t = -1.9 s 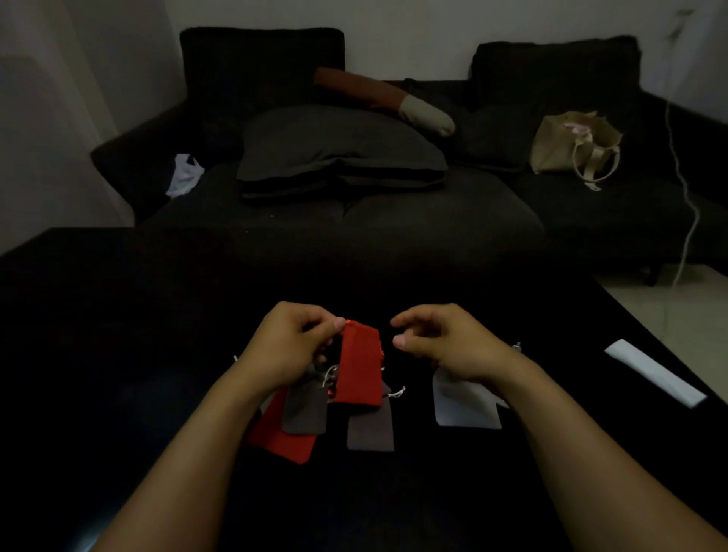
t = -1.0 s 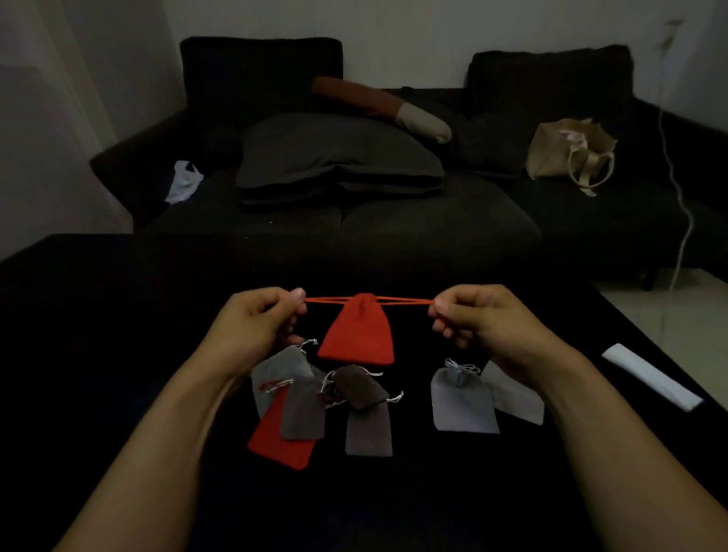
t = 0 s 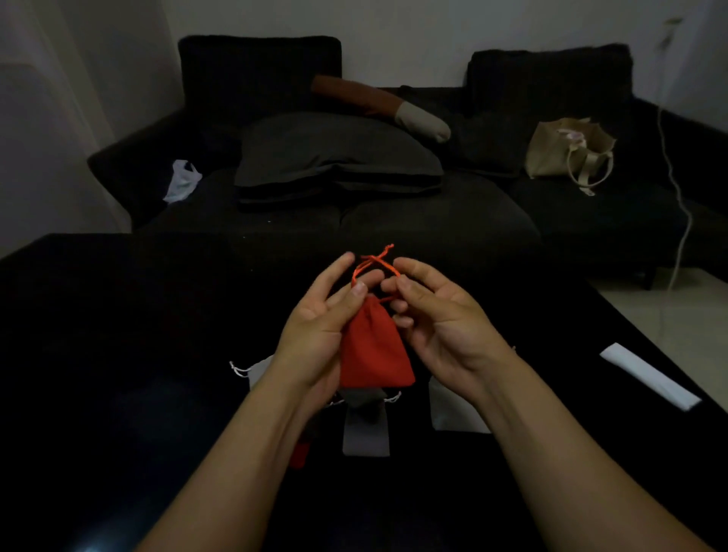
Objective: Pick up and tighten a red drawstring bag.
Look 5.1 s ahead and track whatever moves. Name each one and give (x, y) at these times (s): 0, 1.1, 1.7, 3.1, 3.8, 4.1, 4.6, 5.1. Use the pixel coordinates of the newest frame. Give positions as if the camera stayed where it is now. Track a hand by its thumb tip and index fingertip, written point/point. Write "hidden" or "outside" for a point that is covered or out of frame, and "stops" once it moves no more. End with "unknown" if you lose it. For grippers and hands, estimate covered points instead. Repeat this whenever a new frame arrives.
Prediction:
red drawstring pouch: (374, 348) (352, 373) (368, 403) (394, 382) (368, 369) (373, 370) (377, 338) (376, 333)
left hand: (364, 285)/(366, 259) (359, 290)/(383, 301) (391, 326)/(411, 349) (379, 334)/(379, 317) (377, 308)/(374, 298) (373, 321)/(375, 304) (348, 280)/(370, 284) (327, 266)/(339, 297)
right hand: (396, 283)/(386, 264) (388, 287)/(377, 292) (379, 308)/(373, 313) (380, 340)/(383, 338) (373, 327)/(372, 323) (385, 315)/(374, 317) (414, 275)/(434, 299) (412, 269)/(425, 294)

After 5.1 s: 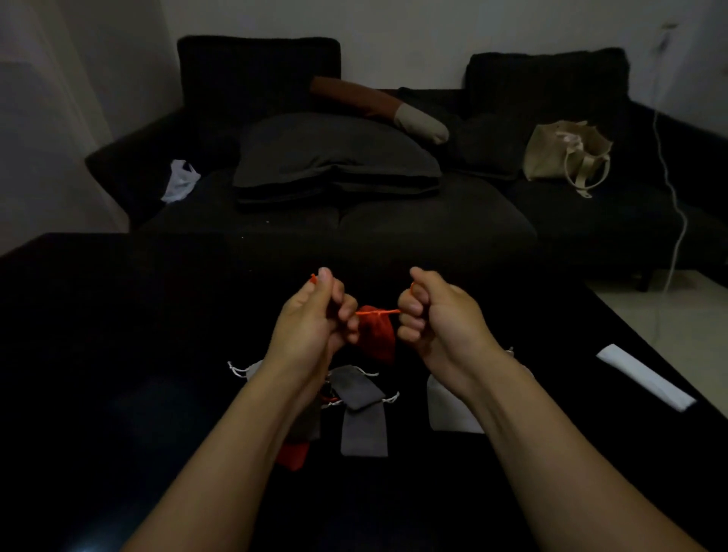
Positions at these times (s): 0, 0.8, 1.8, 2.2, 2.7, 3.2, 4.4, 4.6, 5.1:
red drawstring pouch: (375, 333) (387, 367) (361, 361) (355, 370) (350, 383) (346, 360) (371, 367) (371, 364) (373, 354)
left hand: (326, 266)/(338, 297) (366, 338)/(370, 323) (367, 304)/(382, 313) (373, 313)/(381, 320) (376, 332)/(386, 335) (373, 314)/(389, 313) (382, 319)/(385, 296) (380, 310)/(387, 298) (369, 298)/(376, 292)
right hand: (411, 270)/(424, 295) (373, 311)/(396, 346) (384, 317)/(385, 337) (381, 319)/(378, 307) (382, 330)/(387, 333) (386, 309)/(392, 316) (388, 311)/(386, 309) (388, 307)/(385, 308) (379, 311)/(377, 307)

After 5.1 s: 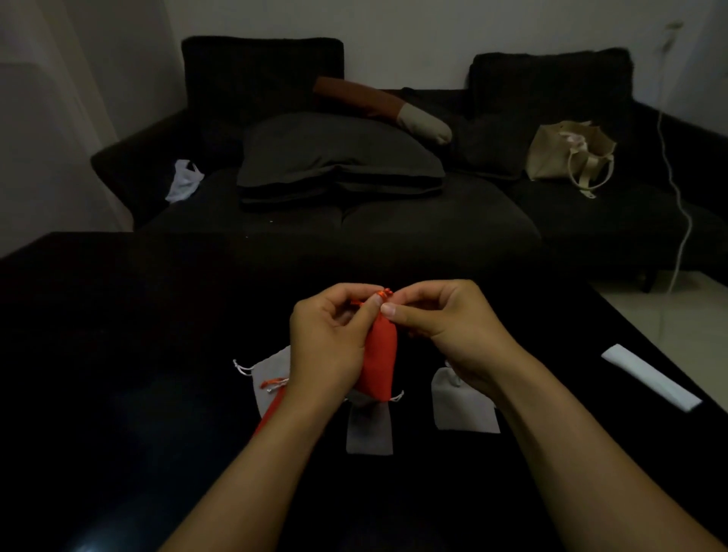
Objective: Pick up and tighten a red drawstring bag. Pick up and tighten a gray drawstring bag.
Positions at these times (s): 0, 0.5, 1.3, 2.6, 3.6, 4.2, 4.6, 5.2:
red drawstring pouch: (379, 353) (384, 359) (391, 370) (458, 350) (425, 393) stops
small dark gray drawstring pouch: (360, 389) (360, 389) (360, 389) hidden (332, 392) (372, 314) (396, 279) (403, 291)
left hand: (375, 297)/(381, 291) (384, 299)/(382, 289) (394, 317)/(402, 304) (399, 343)/(398, 335) (318, 395)/(330, 362) (362, 286)/(371, 261) (379, 245)/(395, 248) (347, 234)/(364, 286)
right hand: (385, 310)/(383, 306) (391, 305)/(378, 317) (386, 307)/(392, 319) (453, 322)/(461, 343) (365, 400)/(359, 394) (388, 270)/(365, 275) (408, 250)/(396, 245) (425, 241)/(407, 242)

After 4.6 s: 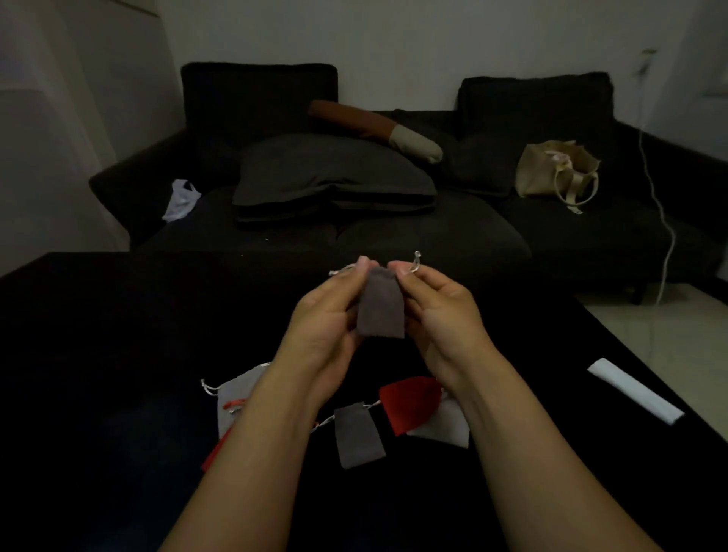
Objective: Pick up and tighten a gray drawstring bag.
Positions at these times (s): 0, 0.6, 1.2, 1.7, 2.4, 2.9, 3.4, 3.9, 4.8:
small dark gray drawstring pouch: (381, 303) (387, 313) (383, 290) (384, 292) (377, 317) (378, 325) (367, 330) (385, 371) (381, 383)
left hand: (368, 268)/(383, 270) (338, 258)/(354, 307) (367, 284)/(368, 283) (347, 247)/(376, 264) (321, 259)/(330, 278) (373, 265)/(390, 265) (355, 268)/(370, 266) (388, 301)/(390, 332) (387, 305)/(401, 340)
right hand: (396, 272)/(384, 267) (412, 263)/(395, 264) (411, 264)/(397, 264) (419, 260)/(404, 263) (421, 258)/(407, 263) (405, 254)/(382, 262) (395, 275)/(379, 264) (383, 288)/(373, 280) (396, 311)/(392, 315)

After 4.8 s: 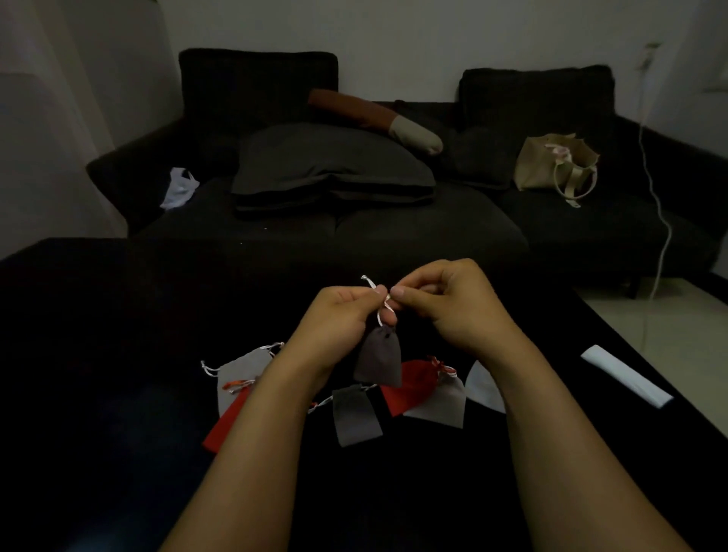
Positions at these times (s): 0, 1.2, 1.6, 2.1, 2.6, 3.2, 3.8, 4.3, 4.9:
small dark gray drawstring pouch: (379, 357) (410, 337) (373, 336) (394, 334) (405, 314) (384, 318) (378, 312) (374, 307) (365, 316)
left hand: (385, 286)/(399, 320) (386, 301)/(383, 287) (373, 289)/(373, 276) (381, 287)/(382, 272) (368, 285)/(386, 286) (354, 270)/(369, 294) (381, 292)/(378, 315) (369, 284)/(367, 318) (377, 282)/(377, 308)
right hand: (394, 292)/(390, 296) (389, 302)/(393, 286) (384, 287)/(377, 281) (395, 285)/(386, 290) (427, 247)/(432, 267) (384, 277)/(382, 285) (377, 307)/(383, 304) (372, 314)/(381, 319) (379, 291)/(381, 306)

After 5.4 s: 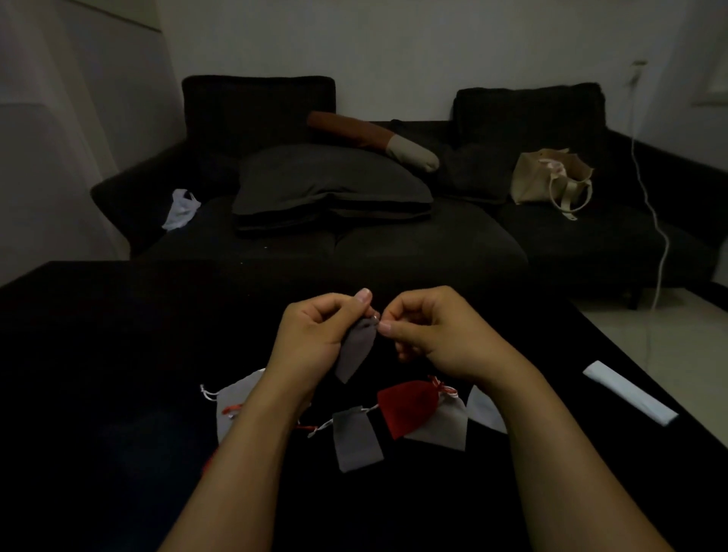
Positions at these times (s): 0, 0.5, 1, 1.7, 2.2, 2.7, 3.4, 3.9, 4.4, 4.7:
small dark gray drawstring pouch: (356, 348) (352, 365) (348, 388) (359, 371) (372, 356) (380, 373) (404, 360) (394, 343) (394, 343) (400, 344)
left hand: (370, 292)/(381, 310) (373, 315)/(383, 317) (376, 340)/(386, 347) (369, 322)/(385, 317) (366, 313)/(363, 288) (382, 330)/(382, 302) (395, 317)/(394, 288) (380, 297)/(387, 289) stops
right hand: (380, 327)/(380, 335) (378, 326)/(372, 309) (380, 352)/(377, 342) (379, 317)/(381, 319) (403, 313)/(388, 299) (381, 324)/(369, 319) (393, 302)/(392, 299) (393, 298)/(387, 295) (381, 305)/(384, 299) (393, 307)/(383, 306)

